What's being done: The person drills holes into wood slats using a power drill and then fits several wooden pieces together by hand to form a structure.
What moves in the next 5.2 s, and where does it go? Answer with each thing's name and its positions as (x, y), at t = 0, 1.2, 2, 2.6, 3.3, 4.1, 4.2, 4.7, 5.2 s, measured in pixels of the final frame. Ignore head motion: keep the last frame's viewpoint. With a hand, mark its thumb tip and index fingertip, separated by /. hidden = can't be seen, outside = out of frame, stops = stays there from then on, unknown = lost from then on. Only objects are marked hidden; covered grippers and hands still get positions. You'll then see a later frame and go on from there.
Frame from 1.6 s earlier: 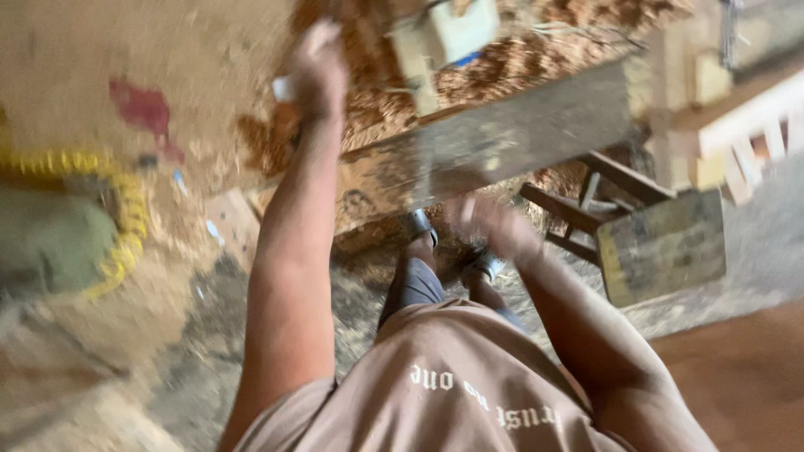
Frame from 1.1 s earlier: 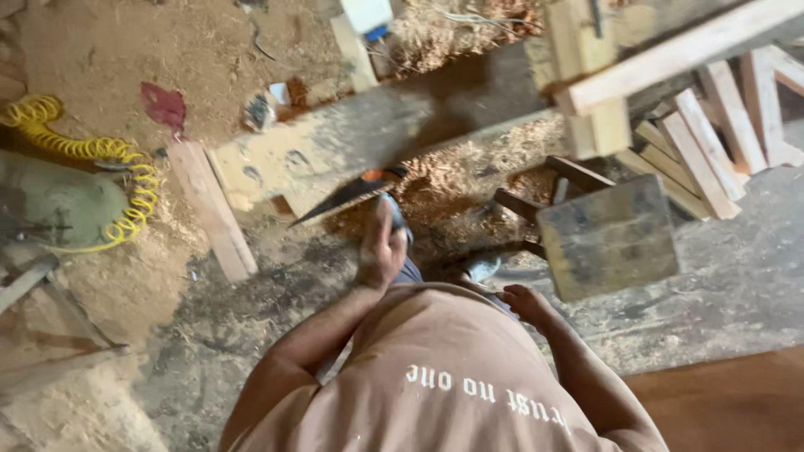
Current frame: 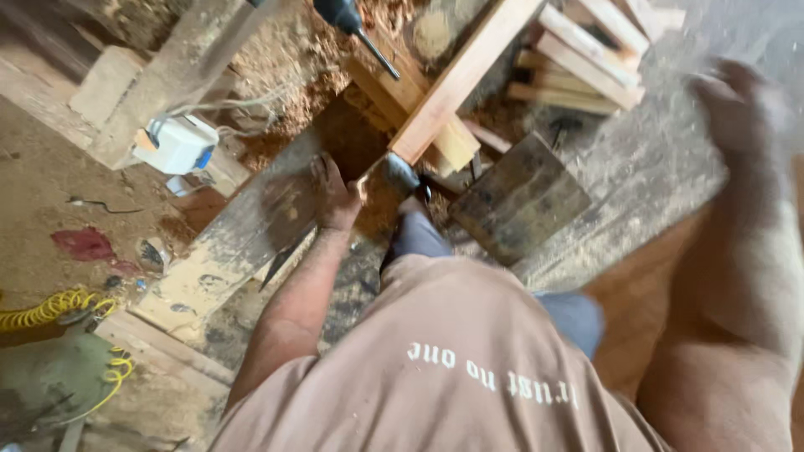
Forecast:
long pale wooden slat: (475, 60) (531, 32) outside outside (474, 0) outside stops
left hand: (353, 185)/(323, 155) (505, 135)/(472, 113) (428, 81)/(413, 73) (416, 75)/(395, 62) (419, 60)/(399, 45) (410, 54)/(386, 42) (409, 55)/(385, 41) (396, 46)/(363, 32) (398, 40)/(363, 32)
right hand: (691, 77)/(712, 54) (546, 97)/(520, 42) (508, 43)/(514, 20) (509, 42)/outside (519, 30)/outside (527, 14)/outside (524, 17)/outside (509, 24)/outside (512, 7)/outside

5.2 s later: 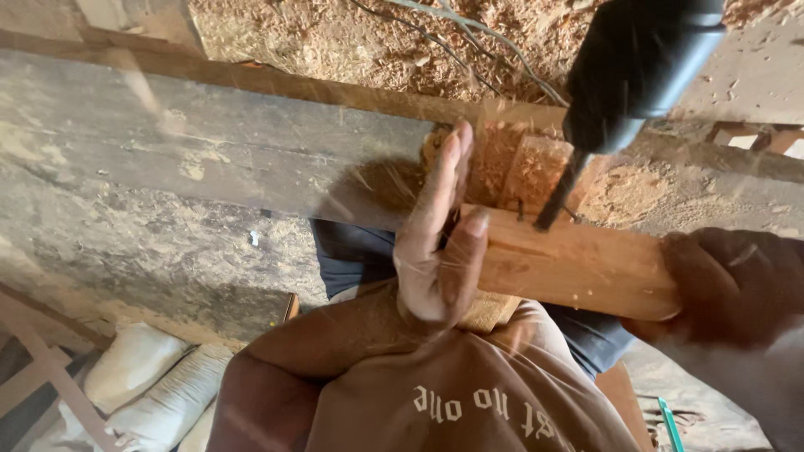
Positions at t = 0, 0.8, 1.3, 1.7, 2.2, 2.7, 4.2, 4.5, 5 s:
long pale wooden slat: (622, 271) (606, 278) (604, 289) (606, 281) (617, 284) (620, 283) (590, 279) (612, 289) (622, 289)
left hand: (475, 210)/(441, 152) (430, 290)/(402, 197) (442, 359)/(434, 260) (476, 354)/(469, 244) (456, 285)/(449, 187) (456, 279)/(441, 174) (482, 306)/(436, 229) (480, 260)/(455, 204) (470, 257)/(448, 193)
right hand: (627, 297)/(663, 255) (624, 309)/(642, 254) (627, 317)/(645, 262) (624, 315)/(645, 259) (629, 302)/(650, 250) (632, 303)/(651, 253) (600, 288)/(647, 234) (610, 302)/(670, 254) (618, 300)/(675, 264)

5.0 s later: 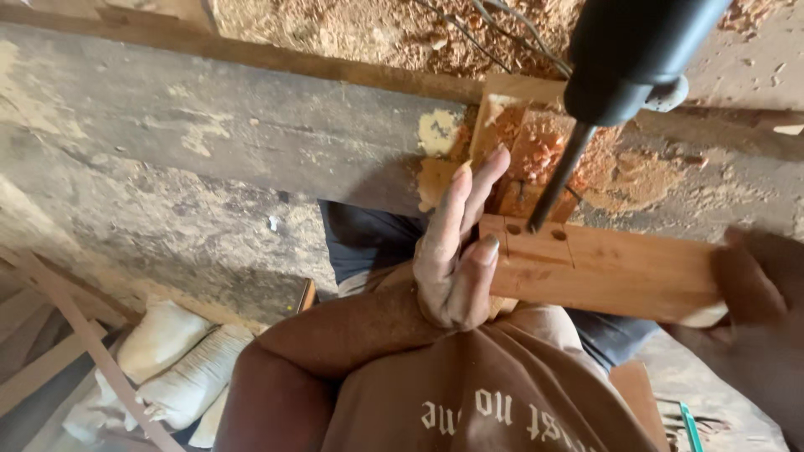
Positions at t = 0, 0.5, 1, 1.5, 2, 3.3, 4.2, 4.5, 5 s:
long pale wooden slat: (647, 276) (659, 275) (646, 284) (638, 269) (647, 270) (642, 277) (647, 252) (649, 263) (657, 272)
left hand: (480, 237)/(458, 166) (486, 225)/(462, 143) (497, 263)/(473, 164) (484, 226)/(481, 173) (486, 229)/(477, 173) (491, 223)/(478, 150) (483, 189)/(474, 118) (496, 203)/(489, 120) (502, 206)/(479, 116)
right hand: (642, 290)/(707, 252) (644, 299)/(709, 268) (647, 297)/(709, 276) (647, 295)/(703, 272) (647, 295)/(705, 264) (646, 299)/(704, 269) (645, 282)/(705, 249) (648, 292)/(705, 258) (647, 286)/(715, 262)

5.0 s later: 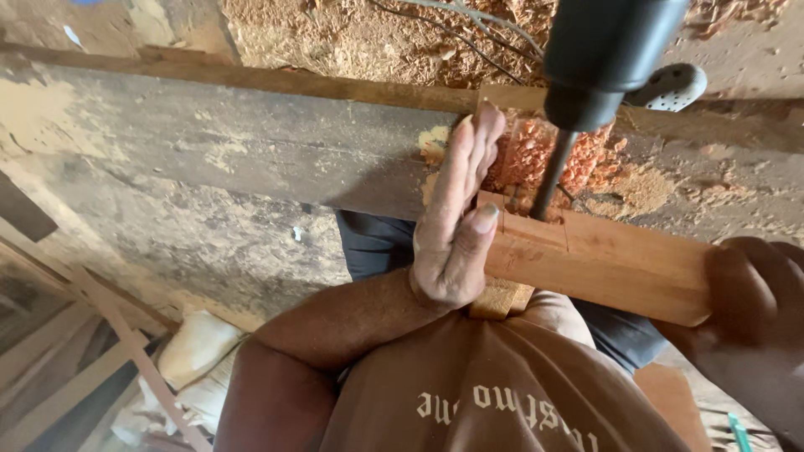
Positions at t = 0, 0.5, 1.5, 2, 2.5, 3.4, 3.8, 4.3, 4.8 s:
long pale wooden slat: (643, 271) (650, 272) (638, 264) (643, 268) (644, 264) (633, 264) (655, 266) (649, 238) (660, 249)
left hand: (485, 209)/(460, 125) (509, 218)/(476, 139) (456, 210)/(441, 129) (473, 208)/(447, 111) (485, 224)/(453, 113) (451, 203)/(429, 120) (487, 214)/(455, 124) (476, 176)/(449, 100) (481, 198)/(459, 128)
right hand: (645, 288)/(710, 263) (655, 295)/(706, 275) (649, 272)/(709, 251) (641, 275)/(702, 253) (635, 294)/(694, 276) (627, 268)/(686, 249) (628, 279)/(689, 260) (625, 264)/(684, 244) (630, 255)/(692, 234)

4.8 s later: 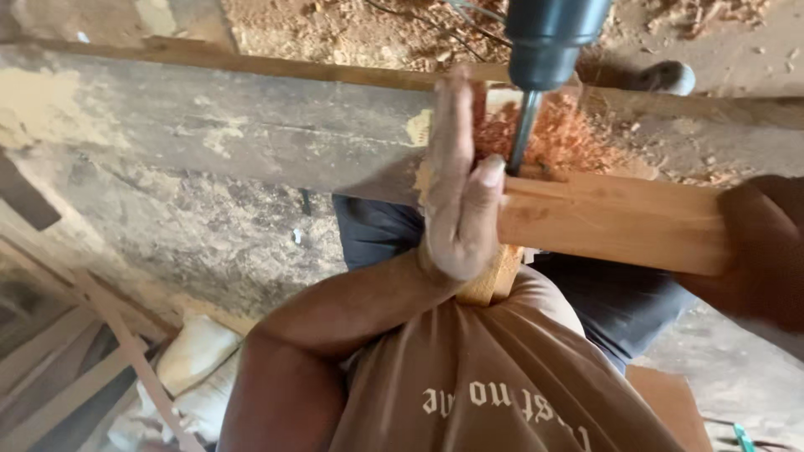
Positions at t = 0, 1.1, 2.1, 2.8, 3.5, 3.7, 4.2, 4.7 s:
long pale wooden slat: (660, 226) (613, 266) outside (630, 382) (635, 385) (648, 376) (640, 410) (634, 399)
left hand: (479, 178)/(455, 105) (442, 193)/(415, 119) (445, 448)/(402, 415) (434, 406)/(416, 385) (439, 404)/outside (433, 415)/outside (440, 394)/(463, 443) (425, 356)/(410, 381)
right hand: (632, 244)/(692, 218) (601, 275)/(642, 242) (564, 398)/(634, 383) (564, 347)/(617, 338) (727, 374)/(690, 299) (756, 348)/(697, 267) (750, 438)/(716, 312) (682, 329)/(725, 308)

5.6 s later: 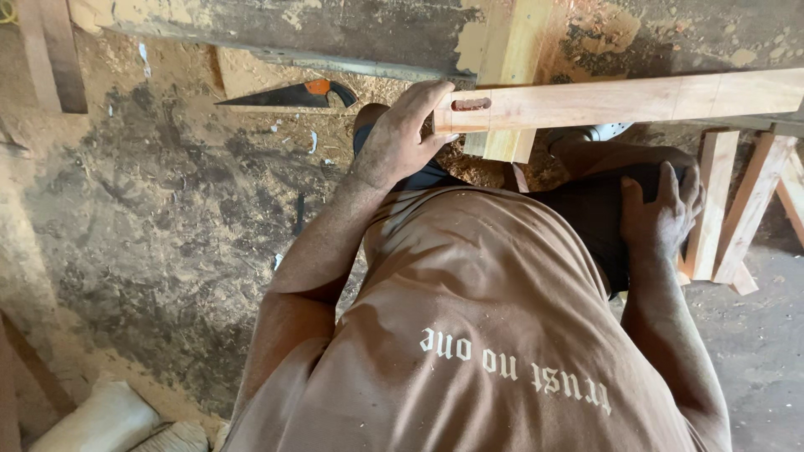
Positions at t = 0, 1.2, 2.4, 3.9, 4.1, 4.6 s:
long pale wooden slat: (622, 100) (618, 99) (620, 111) (617, 118) (600, 104) (620, 111)
left hand: (454, 137)/(447, 81) (451, 132)/(446, 76) (457, 131)/(457, 77) (476, 107)/(474, 75) (478, 100)/(478, 68) (463, 97)/(478, 76)
right hand: (625, 186)/(665, 164) (625, 183)/(662, 162) (642, 214)/(682, 198) (607, 297)/(620, 287) (603, 314)/(600, 310) (602, 289)/(607, 283)

